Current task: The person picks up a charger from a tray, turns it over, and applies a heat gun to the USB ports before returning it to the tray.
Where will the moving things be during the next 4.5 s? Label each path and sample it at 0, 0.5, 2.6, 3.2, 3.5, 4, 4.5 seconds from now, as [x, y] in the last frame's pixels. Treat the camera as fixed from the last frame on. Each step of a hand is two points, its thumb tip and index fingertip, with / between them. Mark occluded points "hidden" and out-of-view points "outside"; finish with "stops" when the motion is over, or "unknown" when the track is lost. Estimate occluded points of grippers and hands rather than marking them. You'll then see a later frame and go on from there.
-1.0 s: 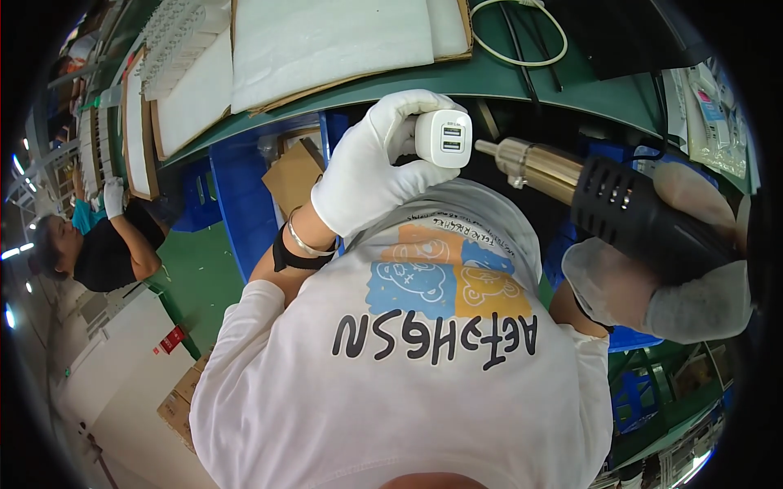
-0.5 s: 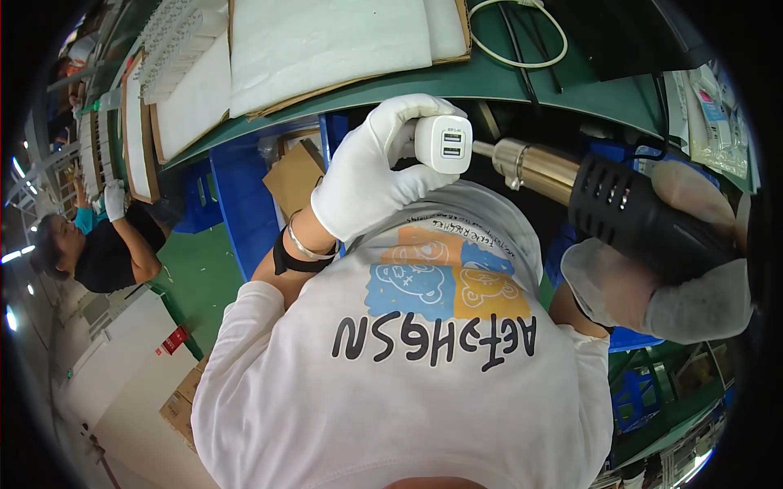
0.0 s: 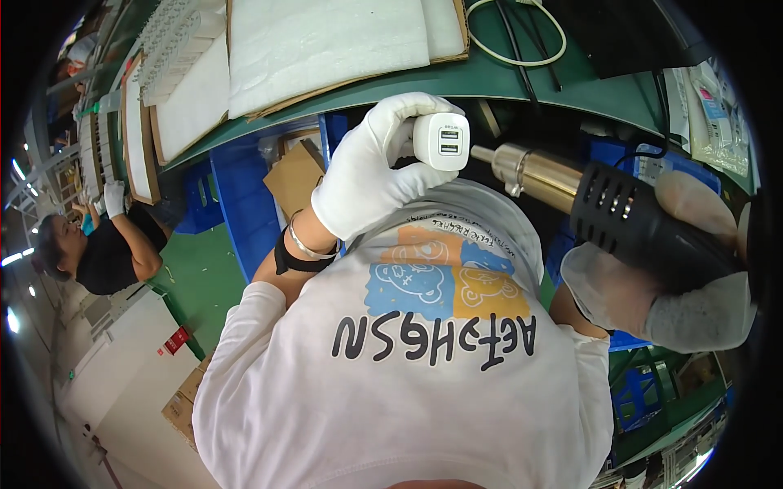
white dual-port USB charger: [442, 141] [440, 141] [439, 131] [436, 129] [437, 130] [424, 124] [400, 122]
black heat gun with metal nozzle: [611, 209] [606, 199] [635, 227] [594, 215] [591, 205] [646, 213] [661, 206]
left hand: [454, 174]/[443, 108] [451, 173]/[441, 108] [455, 165]/[436, 96] [455, 165]/[426, 96] [453, 164]/[426, 98] [429, 150]/[417, 95] [420, 158]/[385, 92]
right hand: [668, 207]/[746, 246] [668, 203]/[745, 240] [645, 240]/[746, 302] [644, 234]/[738, 285] [648, 229]/[735, 279] [662, 209]/[738, 255] unknown

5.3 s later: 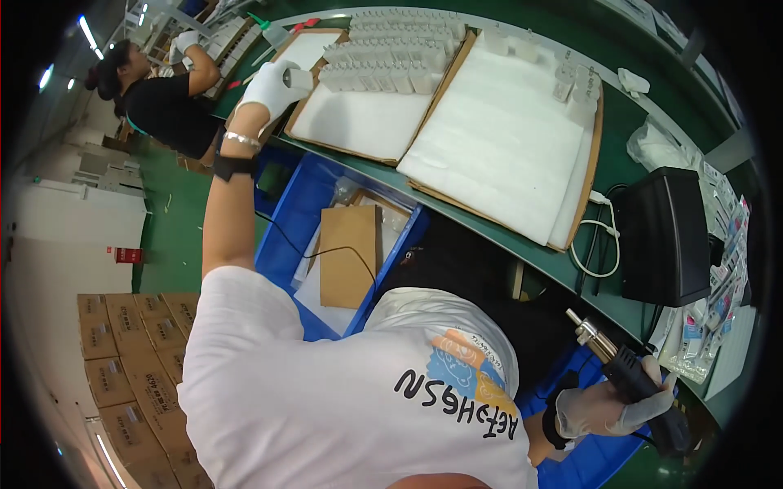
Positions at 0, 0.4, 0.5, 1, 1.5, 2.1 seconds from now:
white dual-port USB charger: [297, 81] [308, 66] [313, 67] hidden hidden hidden
white dual-port USB charger: [495, 42] [495, 42] [495, 42] [495, 42] [506, 47] [520, 54]
left hand: [315, 86]/[305, 68] [312, 71]/[311, 59] [314, 75]/[315, 62] [396, 35]/[404, 2] [532, 52]/[520, 45] [529, 67]/[520, 47]
right hand: [651, 399]/[672, 383] [645, 380]/[681, 382] [644, 377]/[680, 380] [652, 390]/[677, 383] [641, 397]/[677, 389] [656, 408]/[660, 365]

